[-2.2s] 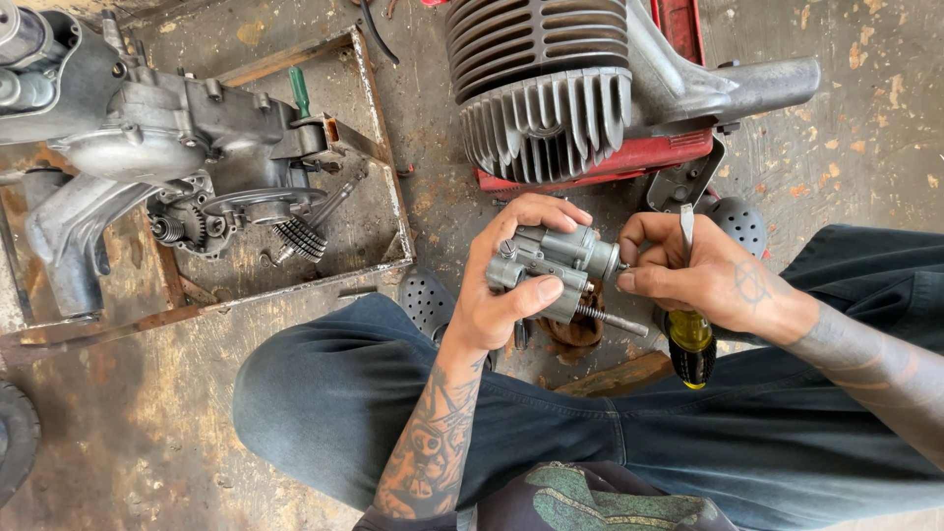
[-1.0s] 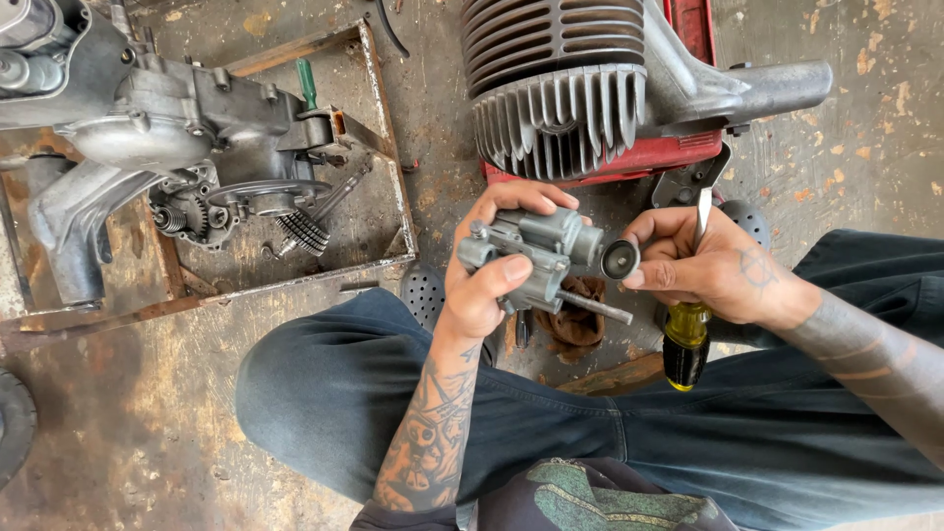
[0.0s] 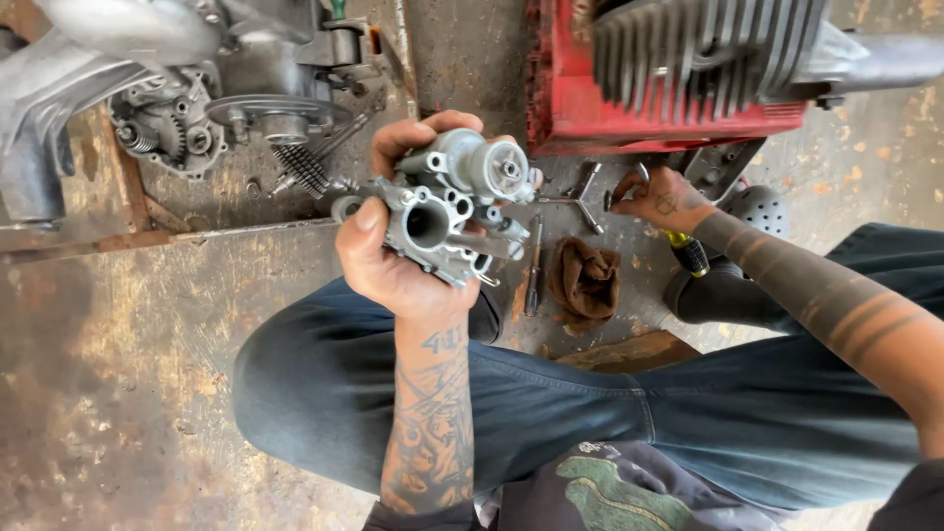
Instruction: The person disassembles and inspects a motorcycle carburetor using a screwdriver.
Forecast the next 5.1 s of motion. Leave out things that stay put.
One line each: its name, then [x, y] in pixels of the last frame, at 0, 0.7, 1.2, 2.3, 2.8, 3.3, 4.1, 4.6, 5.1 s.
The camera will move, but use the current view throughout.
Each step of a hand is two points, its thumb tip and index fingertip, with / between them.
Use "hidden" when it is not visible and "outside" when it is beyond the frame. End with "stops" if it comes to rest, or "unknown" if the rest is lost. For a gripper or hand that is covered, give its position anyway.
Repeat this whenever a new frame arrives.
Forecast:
grey metal carburetor: [450, 207] [400, 251] [414, 239] [429, 241] [483, 258] [627, 239] [643, 218] stops
yellow and black flathead screwdriver: [676, 236] [648, 248] [637, 254] [802, 326] [772, 292] [775, 246] [799, 232] [785, 225] [782, 219]
small round metal cap: [609, 199] [583, 198] [578, 193] [577, 206] [577, 206] hidden hidden hidden hidden
left hand: [372, 207]/[426, 134] [324, 259]/[379, 197] [340, 242]/[394, 183] [360, 245]/[414, 177] [447, 278]/[481, 187] [578, 240]/[626, 176] [602, 200]/[641, 157] stops
right hand: [617, 212]/[620, 209] [596, 206]/[599, 203] [590, 200]/[598, 191] [740, 284]/[724, 322] [715, 229]/[682, 259] [690, 262]/[694, 222] [714, 232]/[713, 209] stops

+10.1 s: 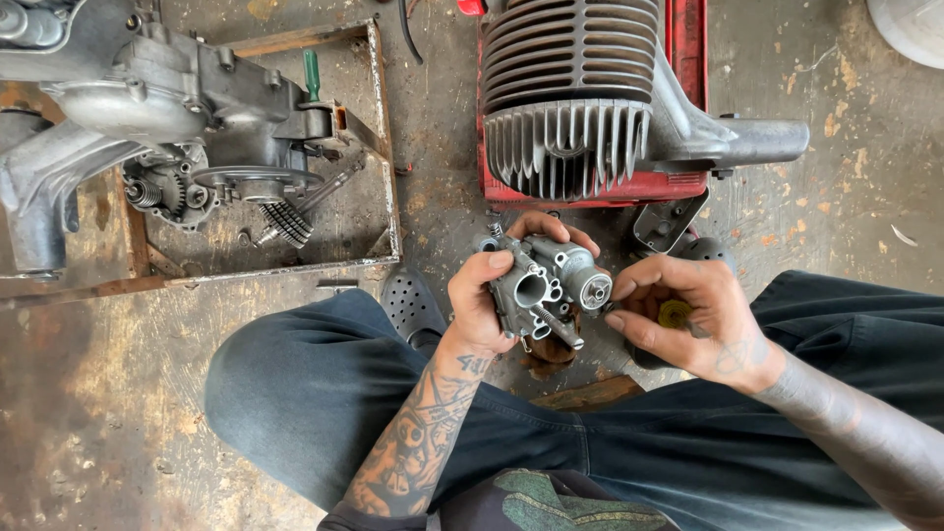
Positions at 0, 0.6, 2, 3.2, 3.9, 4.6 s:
right hand: [614, 322]/[618, 302] [606, 337]/[618, 316] [614, 342]/[636, 310] [609, 342]/[635, 314] [614, 334]/[627, 317] [614, 335]/[626, 319]

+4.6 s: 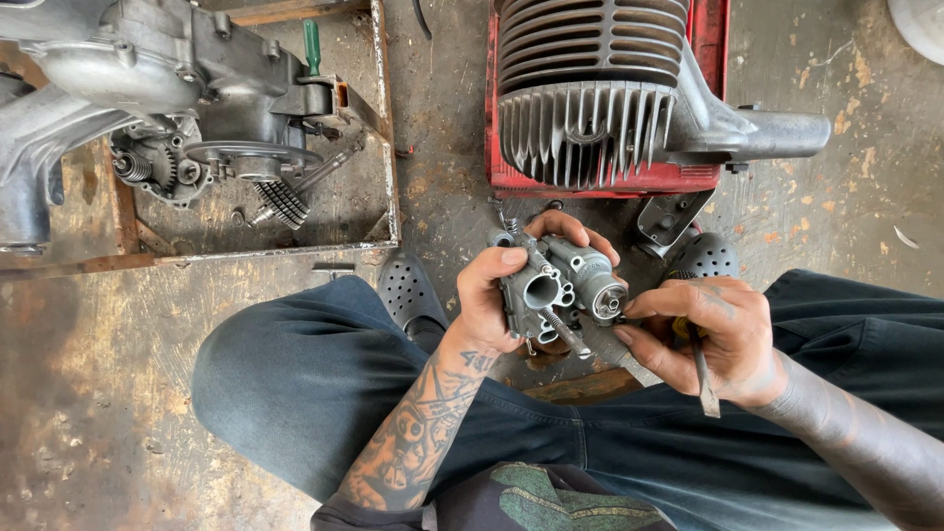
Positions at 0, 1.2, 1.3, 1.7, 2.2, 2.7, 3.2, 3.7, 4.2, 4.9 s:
yellow and black flathead screwdriver: [692, 333] [691, 331] [692, 332] [696, 343] [701, 343] [691, 336] [692, 332] [701, 334] [702, 335] [716, 328]
long thin metal screw: [619, 319] [621, 318] [620, 318] hidden hidden hidden hidden [630, 306] [634, 311] [649, 307]
right hand: [623, 332]/[638, 316] [622, 329]/[641, 316] [623, 329]/[639, 315] [625, 327]/[630, 318] [633, 323]/[629, 316] [622, 320]/[642, 316] [629, 310]/[639, 302] [638, 316]/[645, 301] [643, 319]/[651, 304] [664, 322]/[675, 296]

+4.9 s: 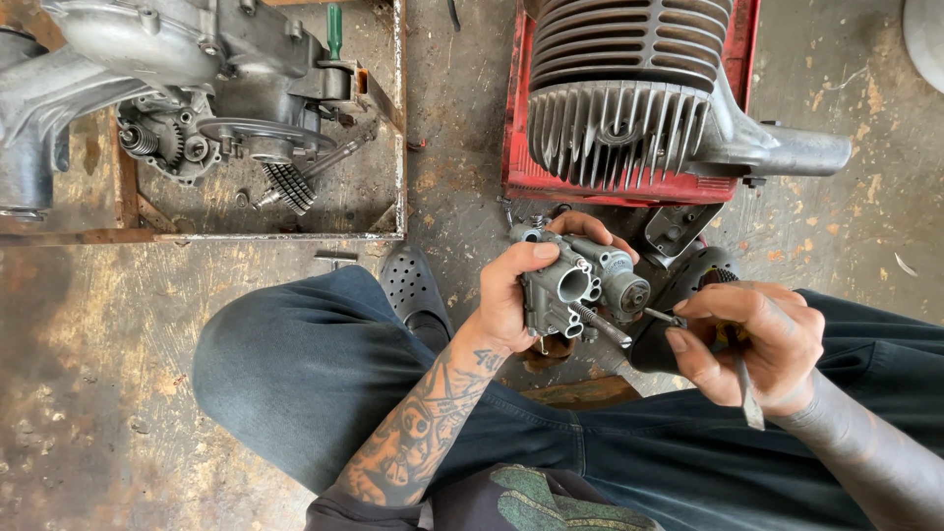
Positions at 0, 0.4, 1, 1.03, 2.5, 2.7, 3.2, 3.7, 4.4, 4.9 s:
right hand: [678, 333]/[693, 308] [680, 333]/[694, 308] [672, 337]/[683, 313] [671, 337]/[682, 313] [662, 337]/[674, 316] stops

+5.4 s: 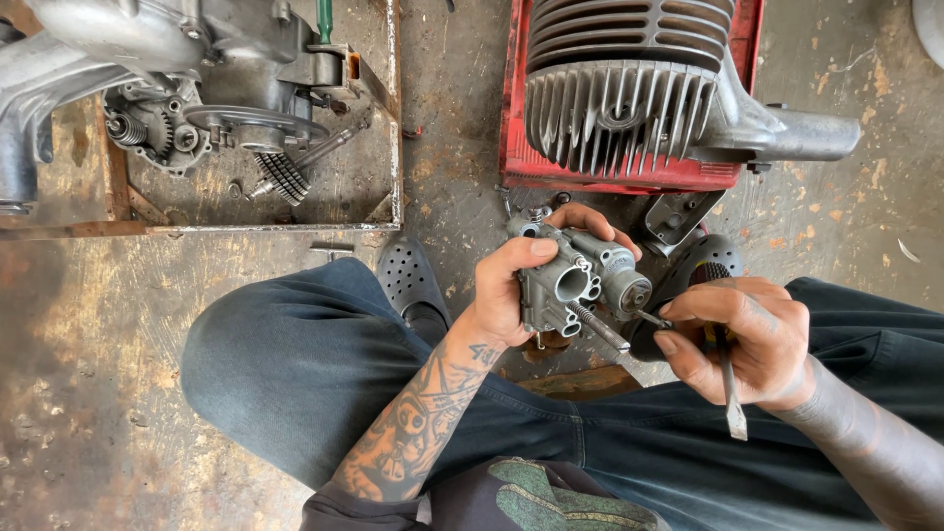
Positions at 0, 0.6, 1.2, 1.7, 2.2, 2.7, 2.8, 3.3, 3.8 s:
grey metal carburetor: [581, 280] [579, 281] [577, 281] [577, 280] [567, 268] [454, 208] [448, 205] [449, 258] [431, 264]
yellow and black flathead screwdriver: [723, 345] [721, 346] [723, 345] [724, 345] [725, 345] [642, 306] [631, 297] [599, 297] [598, 274]
long thin metal screw: [655, 320] [653, 321] [652, 317] [652, 318] [655, 315] [589, 291] [581, 286] hidden hidden
left hand: [544, 247]/[603, 235] [542, 248]/[602, 236] [540, 247]/[600, 235] [541, 248]/[600, 236] [527, 234]/[584, 224] [396, 177]/[449, 155] [390, 174]/[440, 150] [395, 221]/[460, 196] [378, 235]/[442, 209]
right hand: [662, 333]/[676, 314] [662, 332]/[675, 313] [665, 331]/[674, 310] [665, 333]/[676, 312] [670, 330]/[683, 309] [603, 301]/[602, 285] [591, 298]/[588, 281] [561, 304]/[555, 285] [570, 287]/[564, 261]

